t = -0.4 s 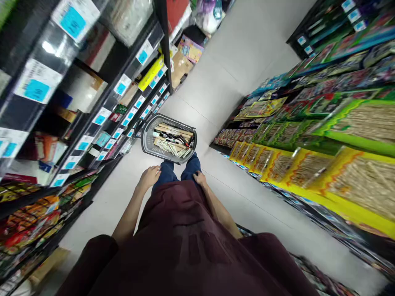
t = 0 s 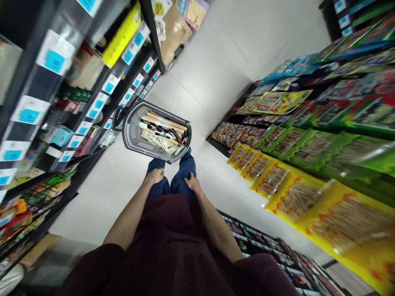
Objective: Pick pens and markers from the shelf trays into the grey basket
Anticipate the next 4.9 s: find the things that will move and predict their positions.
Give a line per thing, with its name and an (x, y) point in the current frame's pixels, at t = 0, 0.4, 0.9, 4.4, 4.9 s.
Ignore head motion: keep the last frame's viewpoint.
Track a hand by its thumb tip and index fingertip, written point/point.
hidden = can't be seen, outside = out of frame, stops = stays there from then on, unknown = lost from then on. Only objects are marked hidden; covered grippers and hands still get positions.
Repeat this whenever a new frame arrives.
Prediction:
left hand: (163, 174)/(166, 173) (171, 152)/(173, 150) (179, 148)/(179, 144) unknown
right hand: (184, 179)/(191, 173) (185, 171)/(197, 165) (189, 161)/(196, 156) unknown

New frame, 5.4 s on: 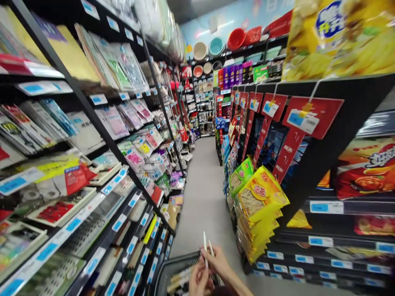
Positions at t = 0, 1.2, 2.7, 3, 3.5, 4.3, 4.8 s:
white pen: (205, 247) (204, 253) (205, 264) (203, 266) (200, 269) (123, 268) (112, 278)
white pen: (211, 250) (213, 243) (215, 251) (210, 257) (203, 258) (212, 263) (212, 262)
left hand: (208, 266)/(209, 265) (198, 266)/(198, 263) (198, 271)/(203, 276) (203, 276)/(204, 276) (207, 279)/(205, 276) (138, 269)/(135, 271) (130, 274)/(127, 280)
right hand: (202, 248)/(200, 251) (208, 239)/(205, 241) (206, 244)/(204, 245) (200, 247)/(198, 247) (194, 249)/(192, 250) (201, 248)/(200, 252) (201, 249)/(201, 252)

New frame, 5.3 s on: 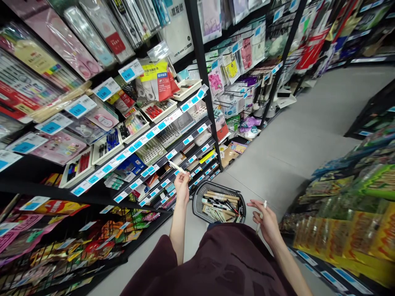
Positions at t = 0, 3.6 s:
white pen: (178, 168) (147, 155)
left hand: (188, 173)/(185, 174) (153, 154)/(152, 153)

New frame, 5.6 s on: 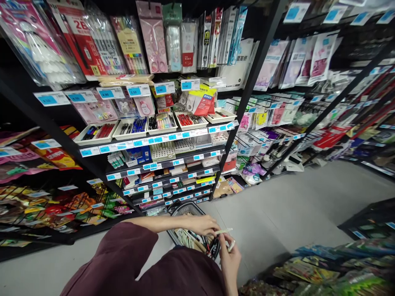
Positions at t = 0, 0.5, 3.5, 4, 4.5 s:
white pen: (223, 231) (222, 230) (174, 146) (175, 145) (177, 145)
white pen: (231, 247) (226, 240) hidden (173, 147) (175, 147)
right hand: (221, 235)/(220, 234) (216, 232)/(214, 231) (176, 151)/(176, 150) stops

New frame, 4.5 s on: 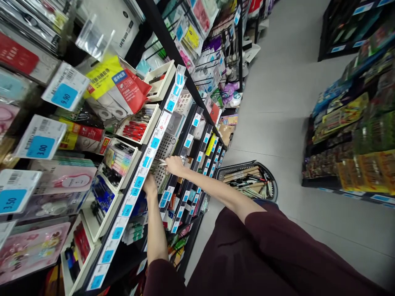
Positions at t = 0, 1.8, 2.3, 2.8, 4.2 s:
white pen: (162, 161) (166, 167) (166, 167) (166, 166) (170, 194)
white pen: (163, 164) (167, 171) (167, 170) (167, 169) (176, 193)
right hand: (169, 166)/(168, 164) (173, 166)/(171, 169) (174, 166)/(172, 169) (175, 167)/(172, 169) (168, 199)/(172, 196)

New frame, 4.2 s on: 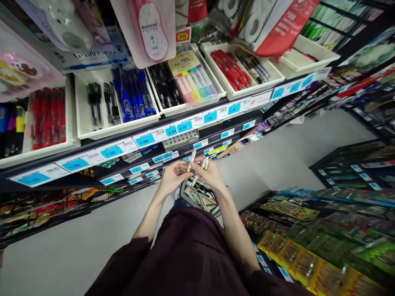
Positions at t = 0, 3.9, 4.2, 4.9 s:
white pen: (191, 160) (228, 173) (247, 173) (240, 187)
white pen: (202, 167) (231, 172) (250, 173) (252, 179)
right hand: (191, 164)/(191, 164) (221, 171)/(217, 174) (239, 169)/(234, 170) (243, 177)/(237, 175)

